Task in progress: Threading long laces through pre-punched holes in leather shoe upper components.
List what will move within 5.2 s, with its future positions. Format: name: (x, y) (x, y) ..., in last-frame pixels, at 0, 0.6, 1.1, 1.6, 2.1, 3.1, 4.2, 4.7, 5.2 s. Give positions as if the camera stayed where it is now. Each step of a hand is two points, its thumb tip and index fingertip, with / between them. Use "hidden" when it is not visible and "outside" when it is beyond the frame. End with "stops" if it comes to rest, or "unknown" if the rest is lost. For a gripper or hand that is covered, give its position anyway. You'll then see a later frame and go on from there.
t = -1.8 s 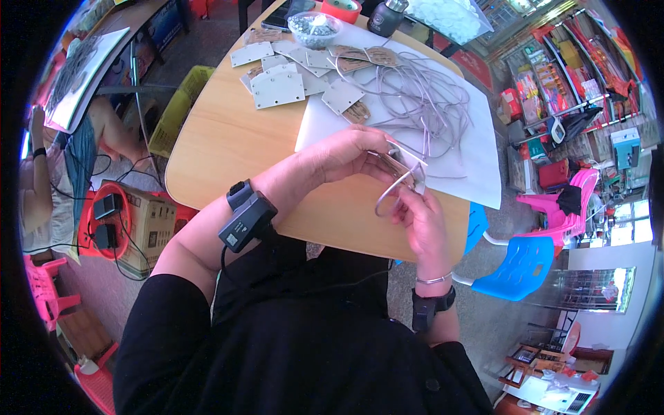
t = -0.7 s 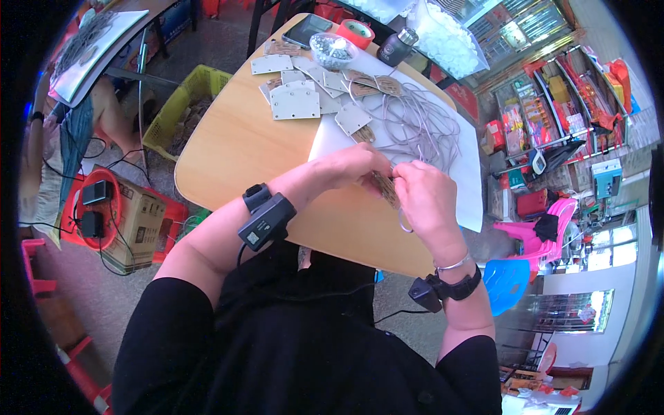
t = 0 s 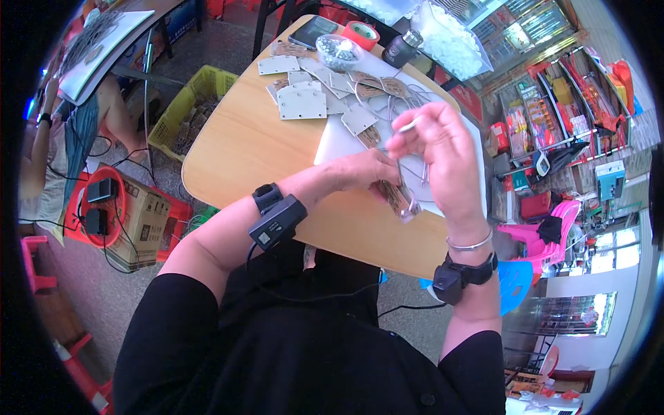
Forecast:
brown patterned leather shoe piece: (395, 196) (399, 186) (399, 191) (403, 206) (401, 216) (398, 208) (399, 176) stops
long lilac-grey lace: (399, 171) (412, 178) (406, 179) (403, 183) (411, 186) (467, 192) (423, 170) stops
left hand: (400, 179)/(397, 187) (398, 168)/(401, 179) (400, 174)/(400, 182) (401, 180)/(397, 187) (399, 198)/(393, 200) (390, 194)/(385, 200) (393, 163)/(400, 172) stops
right hand: (423, 116)/(412, 121) (425, 195)/(433, 191) (416, 194)/(420, 192) (405, 185)/(405, 183) (416, 164)/(414, 166) (523, 179)/(511, 174) (407, 188)/(406, 190) (406, 186)/(406, 190) (410, 185)/(411, 185)

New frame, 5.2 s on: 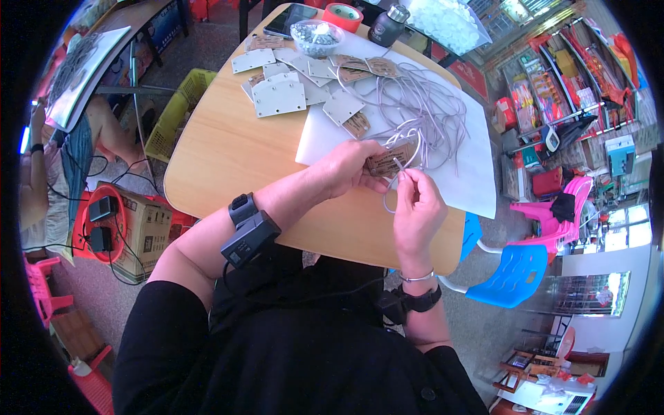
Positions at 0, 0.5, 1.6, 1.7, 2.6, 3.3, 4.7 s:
brown patterned leather shoe piece: (390, 160) (389, 163) (387, 160) (393, 172) (409, 173) (384, 189) (394, 187)
long lilac-grey lace: (413, 155) (418, 154) (409, 147) (410, 152) (402, 163) (336, 150) (348, 153)
left hand: (382, 147)/(392, 160) (386, 150)/(394, 160) (382, 156)/(386, 160) (386, 157)/(387, 164) (395, 158)/(399, 162) (388, 142)/(389, 156) (394, 158)/(392, 172)
right hand: (404, 175)/(405, 175) (400, 174)/(403, 173) (395, 166)/(398, 155) (397, 166)/(398, 154) (293, 229)/(282, 208) (404, 194)/(409, 202) (393, 198)/(408, 192)

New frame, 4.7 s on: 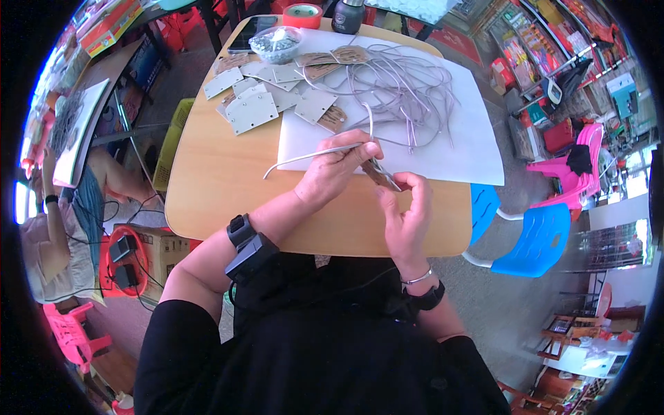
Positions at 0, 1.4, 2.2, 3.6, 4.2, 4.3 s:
brown patterned leather shoe piece: (381, 175) (350, 221) (320, 217) (368, 164) (374, 180) (373, 180)
long lilac-grey lace: (327, 151) (349, 162) (384, 182) (382, 142) (377, 150) (376, 150)
left hand: (374, 146)/(376, 160) (375, 206)/(377, 202) (354, 208)/(349, 202) (359, 140)/(367, 146) (358, 154)/(368, 159) (355, 156)/(364, 160)
right hand: (383, 187)/(398, 177) (374, 175)/(363, 171) (434, 149)/(427, 156) (386, 170)/(382, 164) (395, 176)/(388, 169) (393, 176)/(387, 168)

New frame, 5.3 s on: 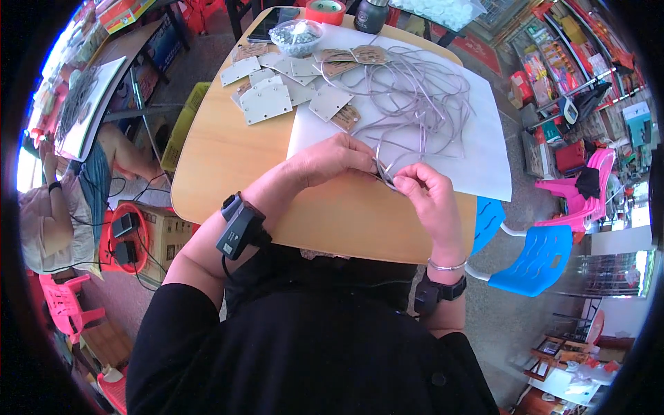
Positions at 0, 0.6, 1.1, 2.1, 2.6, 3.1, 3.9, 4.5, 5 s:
brown patterned leather shoe piece: (384, 177) (389, 185) (381, 176) (391, 187) (384, 190) (393, 207) (351, 247) (343, 251) (386, 197)
long lilac-grey lace: (383, 167) (387, 170) (387, 165) (390, 176) (387, 176) (391, 177) (384, 205) (404, 201) (390, 172)
left hand: (373, 166)/(379, 171) (371, 164)/(373, 171) (371, 153)/(373, 164) (374, 164)/(379, 168) (371, 166)/(376, 170) (381, 184)/(379, 188) (360, 223)/(360, 227) (352, 226)/(352, 230) (377, 174)/(376, 179)
right hand: (400, 178)/(399, 182) (408, 175)/(403, 178) (404, 182)/(406, 175) (410, 182)/(406, 186) (415, 175)/(409, 176) (387, 158)/(391, 161) (411, 163)/(394, 171) (448, 158)/(434, 163) (434, 165)/(437, 165)

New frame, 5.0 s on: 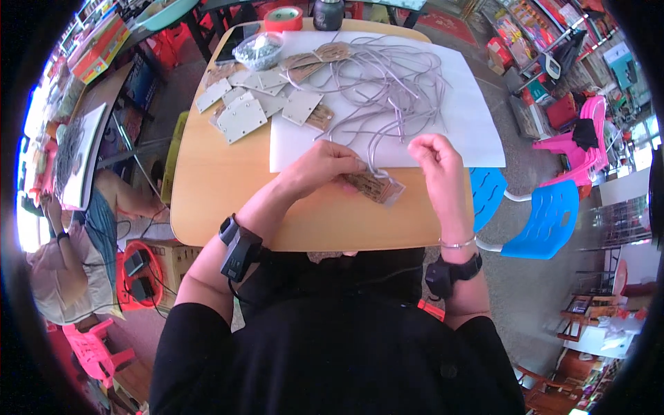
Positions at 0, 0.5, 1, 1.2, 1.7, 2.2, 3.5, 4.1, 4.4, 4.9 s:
brown patterned leather shoe piece: (375, 187) (381, 187) (379, 175) (382, 159) (379, 147) (379, 146) (375, 139) (373, 139) (370, 139) (363, 135)
long lilac-grey lace: (373, 161) (383, 170) (427, 151) (397, 181) (376, 146) (377, 145) (366, 169) (363, 168) (363, 152) (356, 143)
left hand: (361, 166)/(362, 171) (368, 171)/(369, 175) (363, 157)/(362, 171) (364, 148)/(366, 162) (361, 145)/(367, 154) (362, 144)/(365, 155) (356, 145)/(359, 152) (354, 144)/(355, 154) (354, 147)/(354, 155) (341, 142)/(345, 151)
right hand: (415, 145)/(419, 144) (386, 157)/(389, 160) (526, 143)/(511, 121) (451, 164)/(444, 146) (377, 168)/(380, 169) (375, 164)/(379, 169) (371, 154)/(373, 155) (369, 150)/(370, 155) (370, 150)/(372, 149) (359, 155)/(366, 152)

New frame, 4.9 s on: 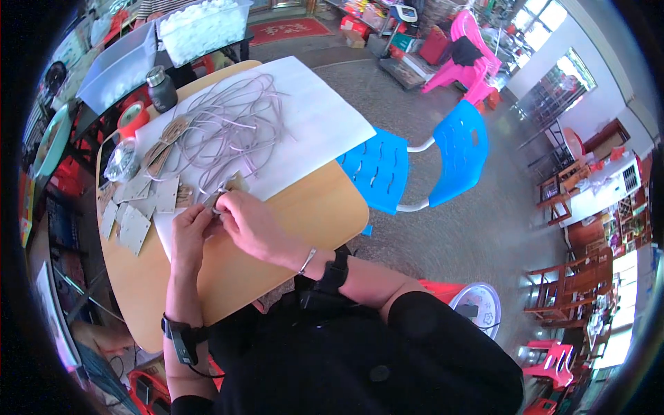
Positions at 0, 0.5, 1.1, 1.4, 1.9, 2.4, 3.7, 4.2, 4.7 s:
brown patterned leather shoe piece: (225, 191) (226, 187) (216, 183) (217, 182) (230, 204) (237, 193) (265, 221) (267, 226) (265, 229)
long lilac-grey lace: (216, 204) (217, 196) (211, 196) (206, 196) (223, 199) (200, 277) (234, 247) (232, 245) (227, 245)
left hand: (210, 208)/(218, 213) (209, 206)/(216, 211) (197, 210)/(207, 208) (196, 206)/(205, 203) (226, 208)/(225, 201) (215, 205)/(218, 206) (241, 218)/(245, 216) stops
right hand: (224, 212)/(227, 207) (226, 208)/(228, 205) (218, 211)/(225, 206) (215, 213)/(218, 202) (234, 206)/(235, 200) (211, 272)/(201, 266) (255, 204)/(249, 206) (254, 207)/(251, 208) (251, 208)/(247, 210)

